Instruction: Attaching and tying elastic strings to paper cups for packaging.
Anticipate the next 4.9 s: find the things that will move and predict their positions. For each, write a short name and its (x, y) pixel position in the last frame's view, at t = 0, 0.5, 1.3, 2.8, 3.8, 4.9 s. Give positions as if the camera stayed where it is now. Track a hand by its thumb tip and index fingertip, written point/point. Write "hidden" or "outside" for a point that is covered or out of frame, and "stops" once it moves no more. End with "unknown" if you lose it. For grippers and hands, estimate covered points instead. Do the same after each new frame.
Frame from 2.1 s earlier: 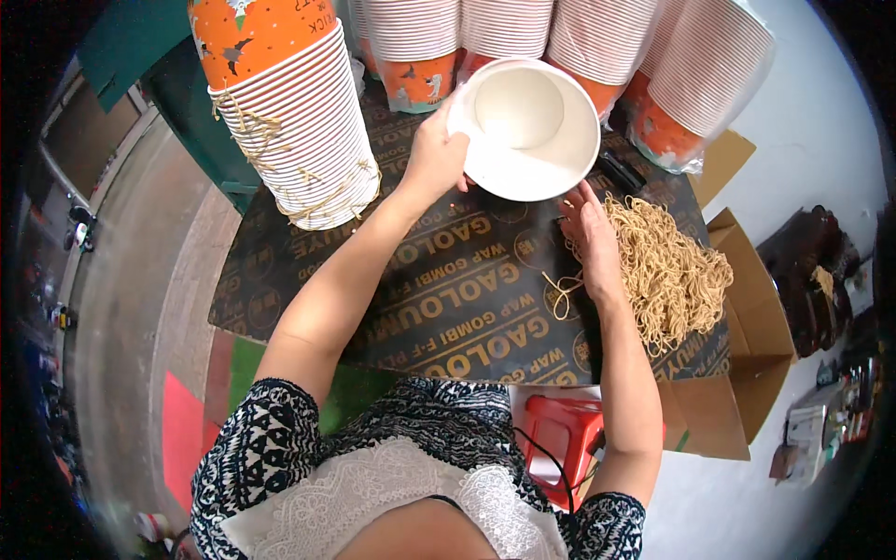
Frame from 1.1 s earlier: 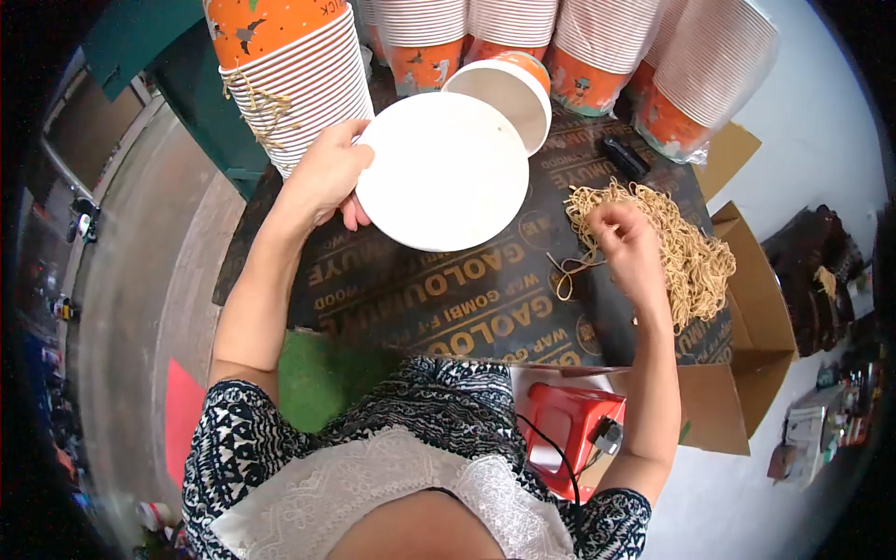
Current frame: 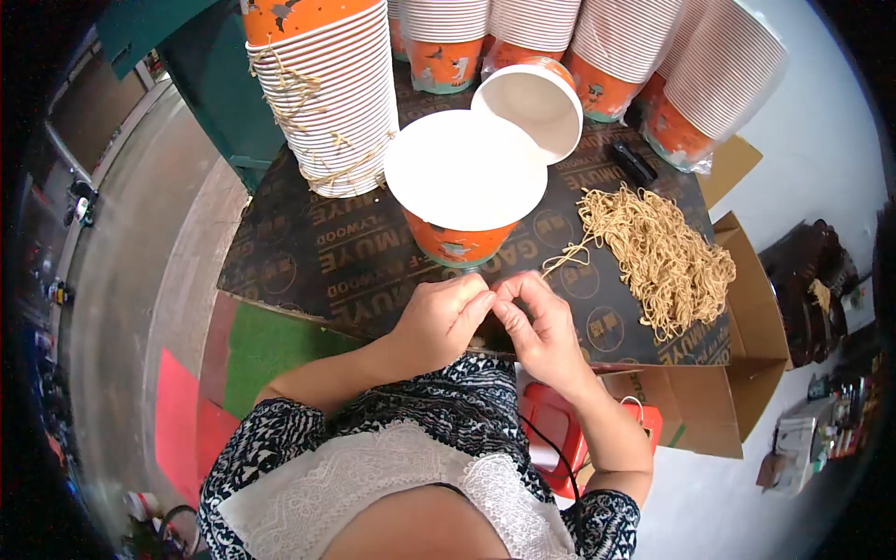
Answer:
orange paper cup: (465, 188) (465, 188) (476, 205) (469, 211) (454, 210) (461, 218)
tan elastic string: (493, 293) (478, 302) (547, 279) (508, 283) (538, 257) (541, 240)
left hand: (491, 300)/(479, 306) (442, 286)/(443, 284) (468, 271)/(475, 260) (492, 239)/(484, 241) (516, 260)/(519, 253) (514, 272)/(509, 261)
right hand: (496, 309)/(498, 305) (484, 307)/(486, 304) (539, 289)/(549, 301) (506, 300)/(512, 302) (548, 279)/(551, 270) (544, 259)/(545, 240)

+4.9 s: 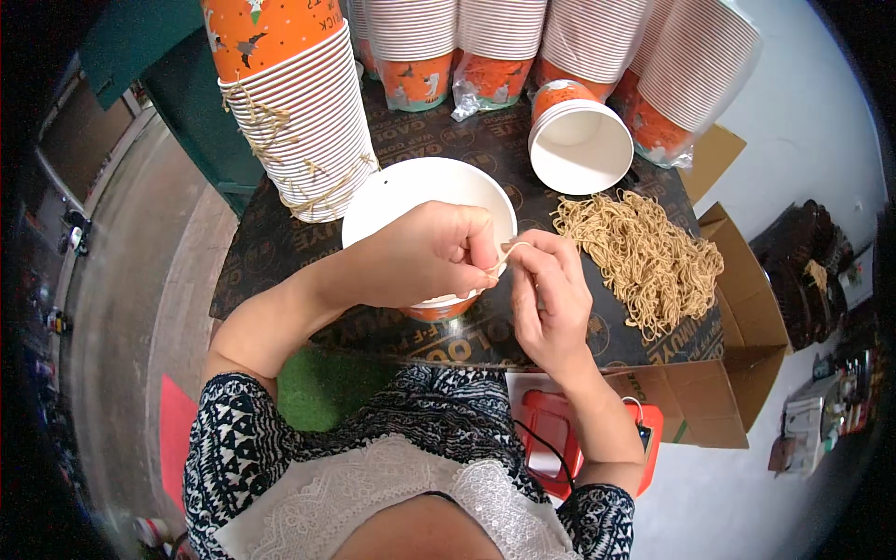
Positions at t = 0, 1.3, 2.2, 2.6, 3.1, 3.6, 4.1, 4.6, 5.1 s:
orange paper cup: (431, 235) (435, 229) (437, 229) (437, 227) (438, 225) (439, 225) (437, 222) (448, 222) (451, 222)
tan elastic string: (510, 252) (490, 279) stops
left hand: (484, 285)/(478, 275) (477, 274)/(472, 269) (463, 277)/(468, 271) (467, 282)/(471, 276) (469, 276)/(473, 266) (468, 274)/(471, 268) (466, 281)/(472, 274) (472, 272)/(482, 263) (472, 290)/(482, 278)
right hand: (515, 270)/(513, 251) (500, 286)/(502, 281) (503, 285)/(507, 278) (492, 275)/(505, 271) (504, 292)/(507, 276) (490, 287)/(502, 281) (490, 278)/(498, 272) (487, 284)/(492, 280) (495, 282)/(490, 280)

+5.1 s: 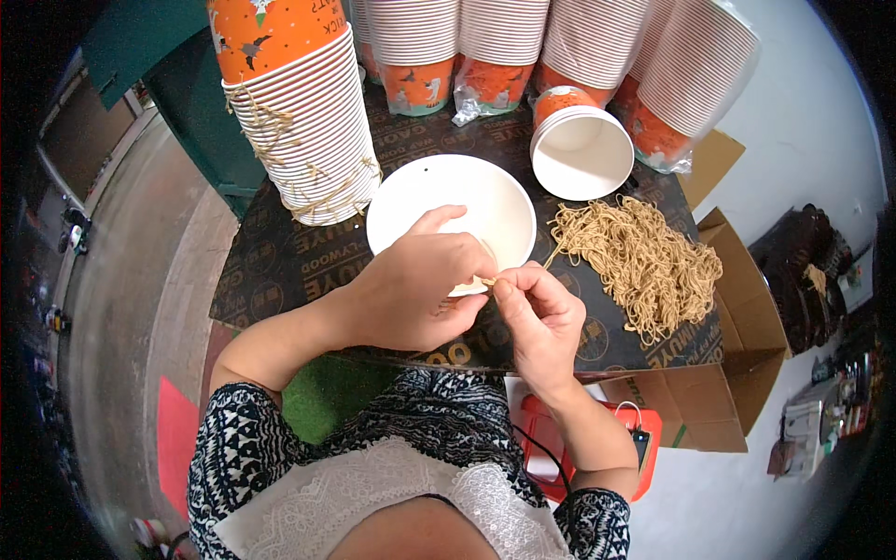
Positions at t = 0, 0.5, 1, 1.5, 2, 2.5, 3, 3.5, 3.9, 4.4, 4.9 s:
orange paper cup: (452, 227) (449, 226) (448, 226) (327, 225) (380, 233) (385, 233) (424, 207) (452, 217) stops
tan elastic string: (489, 283) (494, 290) (495, 284) (489, 243) (481, 266) (481, 269) (510, 208) (528, 229) (509, 277) (506, 269) (507, 259)
left hand: (473, 294)/(483, 282) (463, 273)/(460, 276) (480, 290)/(470, 275) (382, 245)/(363, 256) (350, 209)/(385, 190) (304, 237)/(319, 215) (455, 278)/(460, 246) (525, 371)/(521, 335) (472, 350)/(474, 350) (451, 337)/(450, 332) (421, 264)/(426, 239)
right hand: (496, 287)/(490, 284) (513, 306)/(518, 301) (502, 295)/(505, 291) (602, 245)/(600, 244) (540, 261)/(536, 240) (441, 296)/(442, 301) (599, 267)/(564, 296) (576, 249)/(556, 272) (535, 314)/(549, 271) (471, 340)/(474, 331) (485, 306)/(491, 311)

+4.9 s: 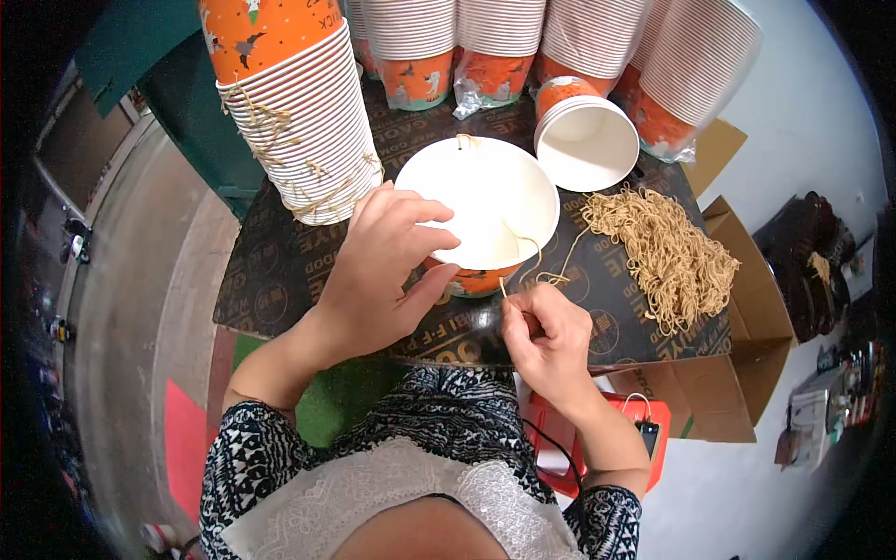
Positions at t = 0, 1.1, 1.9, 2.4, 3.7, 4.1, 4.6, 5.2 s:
orange paper cup: (477, 213) (469, 212) (447, 233) (450, 235) (453, 225) stops
tan elastic string: (533, 258) (530, 246) (519, 277) (497, 279) (497, 262) (500, 272) (493, 276) (497, 269)
left hand: (445, 267)/(452, 241) (485, 271)/(479, 269) (501, 280)/(502, 278) (508, 279)/(508, 277) (484, 277)/(481, 268) (488, 276)/(488, 273) (476, 251)/(468, 251) (471, 272)/(470, 262)
right hand: (511, 308)/(518, 313) (504, 289)/(512, 292) (549, 293)/(539, 268) (540, 254)/(541, 228) (515, 274)/(510, 260) (511, 282)/(511, 268) (518, 314)/(516, 311) (508, 285)/(512, 283)

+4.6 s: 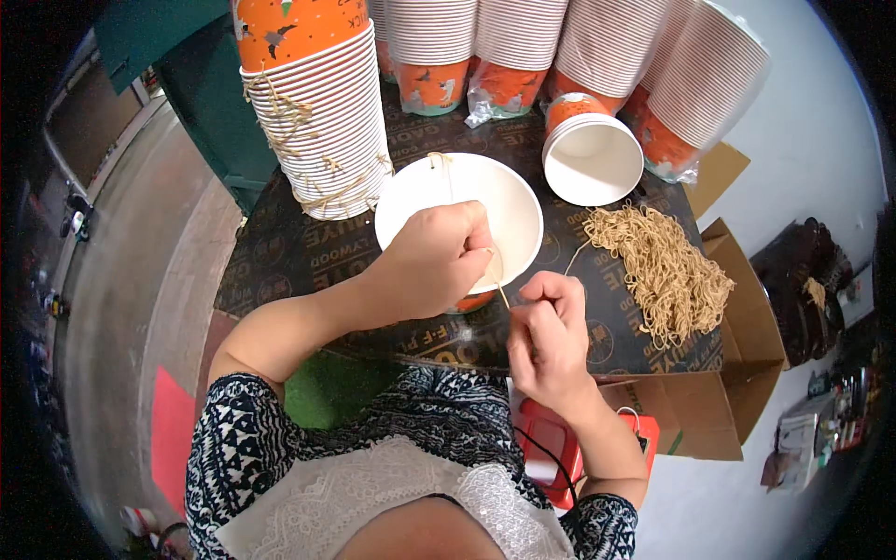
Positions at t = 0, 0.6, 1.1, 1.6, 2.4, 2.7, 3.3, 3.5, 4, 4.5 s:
orange paper cup: (459, 227) (461, 228) (463, 231) (463, 230) (470, 232) (482, 238) (465, 247) (373, 250) (142, 48) outside
tan elastic string: (497, 280) (501, 273) (492, 235) (493, 240) (495, 239) (537, 300) (525, 254) (457, 312) hidden hidden
tan elastic string: (574, 258) (574, 258) (574, 258) (574, 258) (574, 258) (574, 258) (574, 258) (574, 258) (541, 294) (578, 252)
left hand: (482, 255)/(475, 255) (476, 275)/(477, 264) (474, 308)/(477, 305) (479, 300)/(483, 294) (481, 307)/(483, 300) (454, 287)/(448, 297) (382, 237)/(364, 255) (285, 234)/(272, 241) (166, 14)/outside outside
right hand: (519, 318)/(517, 314) (511, 289)/(515, 287) (508, 289)/(517, 286) (498, 305)/(502, 297) (499, 310)/(501, 306) (547, 296)/(552, 299) (485, 329)/(487, 310) (480, 339)/(475, 303) (541, 249)/(533, 243) (536, 263)/(529, 260)

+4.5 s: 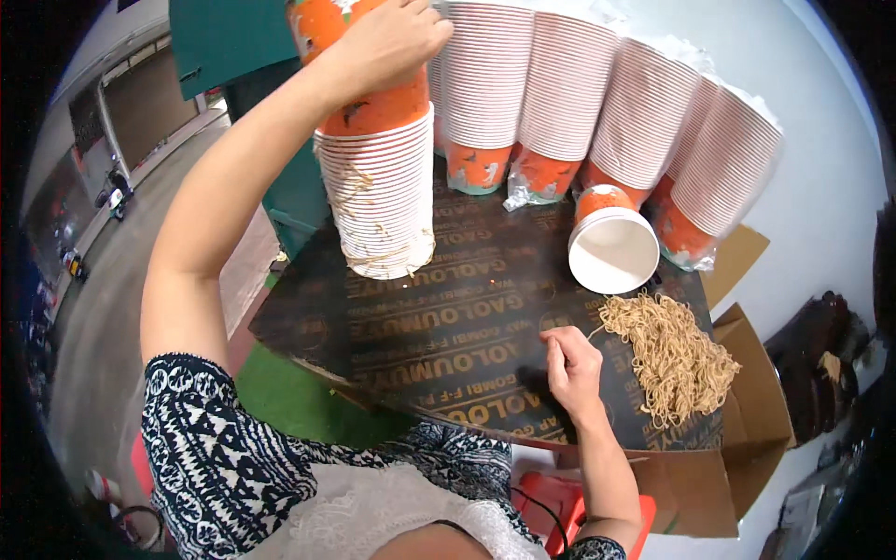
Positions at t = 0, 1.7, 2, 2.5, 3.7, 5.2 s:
orange paper cup: (350, 28) (369, 77) stops
orange paper cup: (613, 252) (576, 251) (579, 246) (571, 251) (487, 288) (489, 290)
short stack of orange paper cups: (608, 224) (590, 197) (582, 207) (568, 222) stops
tan elastic string: (591, 333) (557, 370) (557, 370) (557, 370) (565, 353) (566, 355)
left hand: (423, 47)/(423, 38) (528, 224)/(534, 210) (532, 227)/(552, 188) (522, 228)/(541, 201) (407, 305)/(414, 291) (462, 339)/(477, 308)
right hand: (552, 341)/(546, 338) (575, 327)/(602, 298) (571, 326)/(606, 289) (593, 319)/(596, 306) (544, 375)/(547, 375) (509, 375)/(510, 371)

